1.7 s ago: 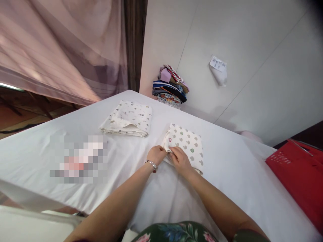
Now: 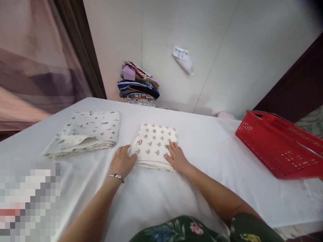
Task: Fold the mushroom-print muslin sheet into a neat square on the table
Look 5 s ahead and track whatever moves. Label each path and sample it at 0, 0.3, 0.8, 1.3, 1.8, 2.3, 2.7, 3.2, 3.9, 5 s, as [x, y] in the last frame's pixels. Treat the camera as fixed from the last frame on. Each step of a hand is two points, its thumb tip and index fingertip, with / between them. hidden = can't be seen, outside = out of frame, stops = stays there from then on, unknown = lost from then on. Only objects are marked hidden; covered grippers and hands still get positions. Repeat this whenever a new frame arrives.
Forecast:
mushroom-print muslin sheet: [154, 145] [158, 145] [158, 146] [158, 145] [168, 139] [179, 144] [178, 145] [182, 141] [184, 142] [184, 144]
left hand: [135, 153]/[132, 147] [152, 147]/[148, 137] [148, 142]/[143, 136] [145, 140]/[138, 137] [157, 144]/[149, 140] unknown
right hand: [165, 156]/[166, 146] [163, 145]/[166, 135] [175, 138]/[177, 133] [176, 135]/[180, 129] [186, 138]/[188, 134] [197, 140]/[199, 135] [182, 143]/[181, 136] [172, 153]/[171, 144] [174, 151]/[172, 144] [191, 159]/[188, 155]

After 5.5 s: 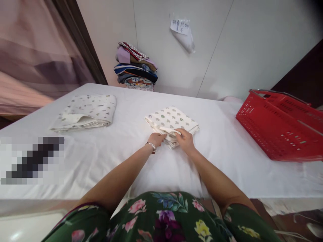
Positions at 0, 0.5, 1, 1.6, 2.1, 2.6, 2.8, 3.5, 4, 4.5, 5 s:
left hand: [166, 134]/[163, 141] [167, 132]/[167, 137] [167, 139]/[169, 138] [167, 140]/[167, 141] [160, 129]/[159, 129] [155, 124]/[154, 124] [153, 123]/[153, 123] [148, 121]/[149, 120] [147, 119]/[145, 118] stops
right hand: [176, 134]/[173, 131] [173, 137]/[171, 131] [175, 135]/[172, 131] [175, 138]/[172, 134] [174, 138]/[171, 134] [174, 138]/[171, 134] [173, 139]/[169, 135] [173, 141]/[167, 136] [168, 138]/[165, 139] [157, 115]/[158, 110] [161, 114]/[164, 110]

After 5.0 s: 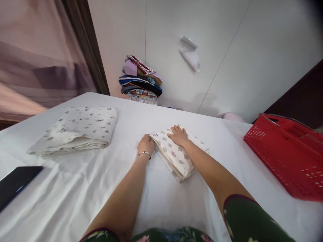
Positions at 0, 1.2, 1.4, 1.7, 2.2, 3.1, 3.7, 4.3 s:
mushroom-print muslin sheet: [177, 151] [178, 147] [178, 146] [180, 145] stops
left hand: [151, 139]/[151, 137] [172, 151]/[170, 142] [172, 151]/[171, 142] [185, 161]/[182, 154] [192, 166]/[188, 163] [192, 169]/[189, 172] [187, 158]/[189, 158] [191, 161]/[190, 162]
right hand: [169, 134]/[171, 128] [186, 148]/[187, 141] [196, 145]/[194, 140] [213, 148]/[210, 144] [209, 150]/[204, 145] [211, 152]/[204, 147] [210, 152]/[206, 148] [208, 151]/[204, 150]

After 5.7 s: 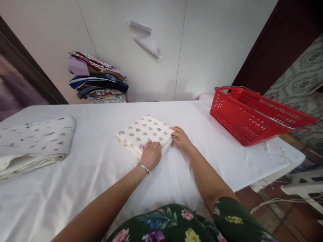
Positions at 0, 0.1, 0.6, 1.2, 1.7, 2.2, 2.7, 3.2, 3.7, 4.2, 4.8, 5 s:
mushroom-print muslin sheet: [145, 134] [145, 135] [144, 135] [148, 137] [149, 137] [149, 138] [149, 137] [145, 134] [145, 136] [149, 140] [149, 139] [139, 137]
left hand: [160, 150]/[162, 150] [159, 150]/[162, 150] [158, 147]/[159, 149] [139, 129]/[135, 124] [139, 129]/[133, 125] [141, 128]/[137, 123] [147, 135]/[145, 127] [161, 154]/[161, 143] [159, 151]/[159, 144] [140, 137]/[136, 132] [128, 131]/[124, 125] [120, 124]/[116, 119]
right hand: [174, 138]/[170, 137] [173, 139]/[169, 136] [170, 140]/[166, 137] [170, 141]/[167, 141] [170, 144]/[166, 143] [160, 148]/[159, 150] [161, 154]/[157, 153] [173, 134]/[169, 131] [165, 128]/[164, 124] [157, 130]/[157, 126] unknown

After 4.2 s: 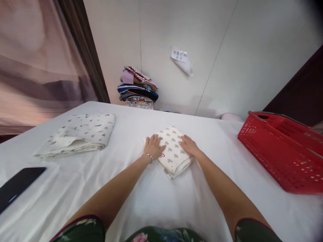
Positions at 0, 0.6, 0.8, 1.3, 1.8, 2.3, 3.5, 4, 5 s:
mushroom-print muslin sheet: [172, 150] [171, 148] [163, 144] [163, 144] [163, 144] [163, 143] [163, 142] stops
left hand: [165, 146]/[162, 139] [155, 136]/[152, 130] [150, 129]/[147, 123] [146, 148]/[143, 153] [151, 158]/[147, 160] [160, 162]/[159, 157] [165, 156]/[168, 157] [166, 153]/[166, 157] [166, 152]/[168, 153]

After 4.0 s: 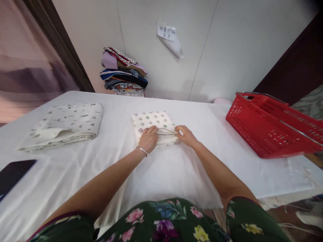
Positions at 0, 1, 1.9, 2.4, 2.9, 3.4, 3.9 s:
left hand: [157, 137]/[158, 141] [157, 135]/[159, 136] [148, 140]/[150, 143] [147, 142]/[148, 143] [146, 141]/[149, 142] [144, 143]/[146, 144] [145, 147]/[146, 146]
right hand: [177, 134]/[175, 132] [176, 133]/[174, 133] [179, 138]/[177, 138] [178, 137]/[176, 138] [178, 138]/[178, 140] [181, 140]/[178, 141] [181, 141]/[178, 141]

